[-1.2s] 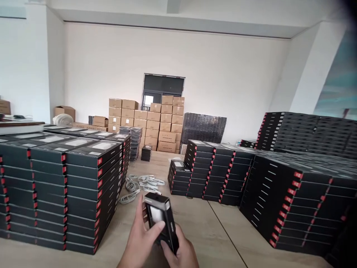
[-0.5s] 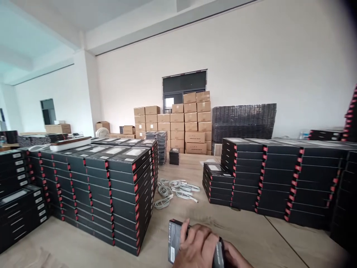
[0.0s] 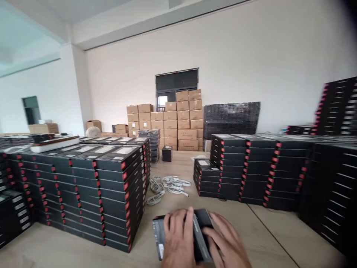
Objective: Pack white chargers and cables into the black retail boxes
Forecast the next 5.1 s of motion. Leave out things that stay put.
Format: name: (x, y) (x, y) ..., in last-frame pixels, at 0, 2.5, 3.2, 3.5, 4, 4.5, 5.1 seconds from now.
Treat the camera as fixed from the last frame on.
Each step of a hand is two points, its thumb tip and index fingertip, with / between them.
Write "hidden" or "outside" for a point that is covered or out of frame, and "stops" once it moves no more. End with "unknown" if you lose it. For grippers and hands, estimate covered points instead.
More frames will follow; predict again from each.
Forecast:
black retail box with window: (184, 237) (164, 253) stops
coiled white cable: hidden (212, 247) (218, 252) (215, 248) (216, 248) (220, 249) (219, 251)
left hand: (194, 251)/(192, 208) (213, 253)/(211, 259) (213, 255)/outside (208, 248)/(215, 265) (209, 249)/(217, 258) outside/(221, 265) (214, 248)/(207, 244)
right hand: (209, 236)/(201, 231) (223, 239)/(216, 228) (231, 232)/(227, 240) (231, 231)/(228, 240) (228, 233)/(222, 232) (232, 232)/(223, 232) (230, 232)/(225, 236)

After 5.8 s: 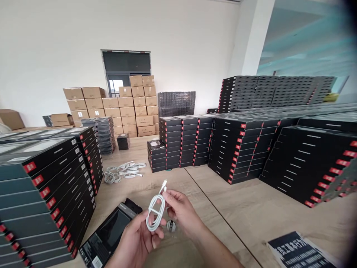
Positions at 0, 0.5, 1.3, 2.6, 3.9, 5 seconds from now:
coiled white cable: (156, 211) (157, 210) (152, 214) (159, 226) (147, 206) (152, 210)
left hand: (152, 208)/(156, 218) (151, 207)/(158, 216) (157, 219)/(149, 227) (165, 241)/(167, 233) (148, 205)/(149, 215) (154, 209)/(154, 221)
right hand: (164, 190)/(161, 197) (168, 186)/(166, 193) (167, 202)/(164, 208) (160, 229)/(165, 224) (155, 212)/(158, 227) (159, 202)/(158, 197)

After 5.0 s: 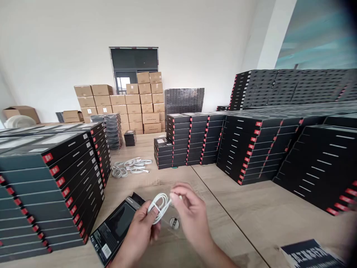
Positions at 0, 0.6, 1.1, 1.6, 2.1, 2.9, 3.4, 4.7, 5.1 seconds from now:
coiled white cable: (160, 207) (162, 209) (184, 207) (189, 205) (181, 198) (159, 210) (159, 208) (158, 209) (157, 213)
clear plastic tray with white charger: (174, 216) (174, 216) (174, 216) (181, 220) (163, 199) (146, 199) (144, 199) (149, 199) (149, 204)
left hand: (161, 207)/(160, 218) (163, 208)/(158, 217) (162, 210)/(164, 214) (169, 222)/(169, 223) (167, 206)/(160, 195) (157, 200)/(151, 195) (155, 201)/(152, 198) (155, 204)/(153, 198) (154, 208)/(154, 191)
right hand: (166, 200)/(166, 195) (164, 197)/(158, 194) (186, 181)/(182, 186) (189, 180)/(187, 186) (190, 178)/(182, 180) (163, 197)/(155, 194) (167, 195)/(161, 188) (161, 207)/(158, 196) (158, 208)/(155, 196)

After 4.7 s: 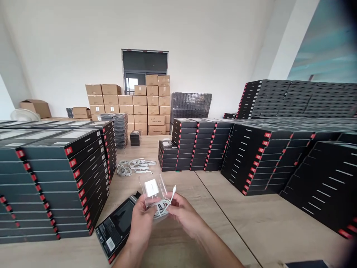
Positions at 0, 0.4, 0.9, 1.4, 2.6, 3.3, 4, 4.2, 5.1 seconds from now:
coiled white cable: (162, 208) (161, 212) (161, 212) (164, 214) (161, 220) (156, 222) (153, 221) stops
clear plastic tray with white charger: (156, 197) (155, 202) (153, 201) (157, 204) (157, 206) (153, 206) (150, 207) stops
left hand: (159, 203)/(157, 197) (159, 206)/(158, 191) (156, 203)/(154, 188) (161, 206)/(156, 188) (160, 211)/(160, 189) (156, 212)/(156, 190) (152, 210)/(152, 190) (149, 213)/(150, 191) (148, 214)/(149, 193)
right hand: (164, 207)/(162, 195) (161, 207)/(159, 196) (168, 198)/(167, 194) (168, 195)/(169, 197) (164, 193)/(160, 188) (163, 200)/(157, 191) (160, 207)/(154, 188) (161, 212)/(154, 188) (160, 206)/(152, 191)

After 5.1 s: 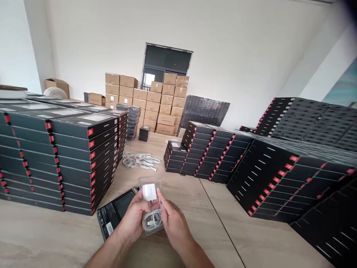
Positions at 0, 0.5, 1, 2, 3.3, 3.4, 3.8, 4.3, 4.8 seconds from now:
black retail box with window: (115, 213) (115, 213) (128, 214) (131, 206) (173, 218) (173, 221) (166, 213) (168, 219) (167, 217)
coiled white cable: (153, 220) (153, 224) (158, 232) (158, 195) (171, 229) (176, 227) (171, 215) (173, 224) (173, 218)
clear plastic tray with white charger: (151, 205) (153, 208) (163, 218) (167, 191) (167, 220) (168, 223) (162, 214) (164, 221) (163, 216)
left hand: (151, 211)/(154, 190) (149, 213)/(158, 187) (147, 196)/(143, 179) (145, 207)/(150, 186) (166, 215)/(153, 179) (162, 206)/(154, 181) (153, 197)/(154, 192) (152, 201)/(158, 199) (154, 201)/(158, 191)
right hand: (162, 206)/(157, 189) (178, 196)/(173, 183) (182, 194)/(177, 191) (188, 193)/(186, 182) (192, 192)/(185, 183) (193, 194)/(189, 182) (180, 202)/(177, 199) (179, 206)/(174, 205) (179, 203)/(175, 200)

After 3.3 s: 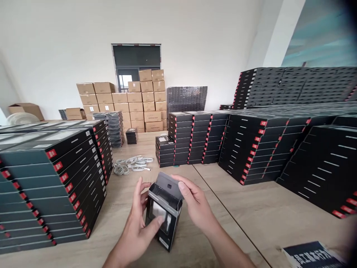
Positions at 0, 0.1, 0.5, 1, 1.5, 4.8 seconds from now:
black retail box with window: (163, 214) (164, 217) (157, 210) (158, 216) (158, 214) hidden
coiled white cable: (166, 225) (170, 221) (165, 210) (167, 219) (167, 213) hidden
left hand: (160, 212)/(141, 181) (154, 205)/(142, 182) (144, 198)/(146, 193) (143, 203)/(148, 200) (144, 203)/(147, 191) (148, 196)/(150, 192)
right hand: (180, 182)/(172, 174) (181, 183)/(176, 173) (172, 195)/(168, 192) (169, 200)/(164, 200) (170, 196)/(166, 195) (161, 179)/(159, 173)

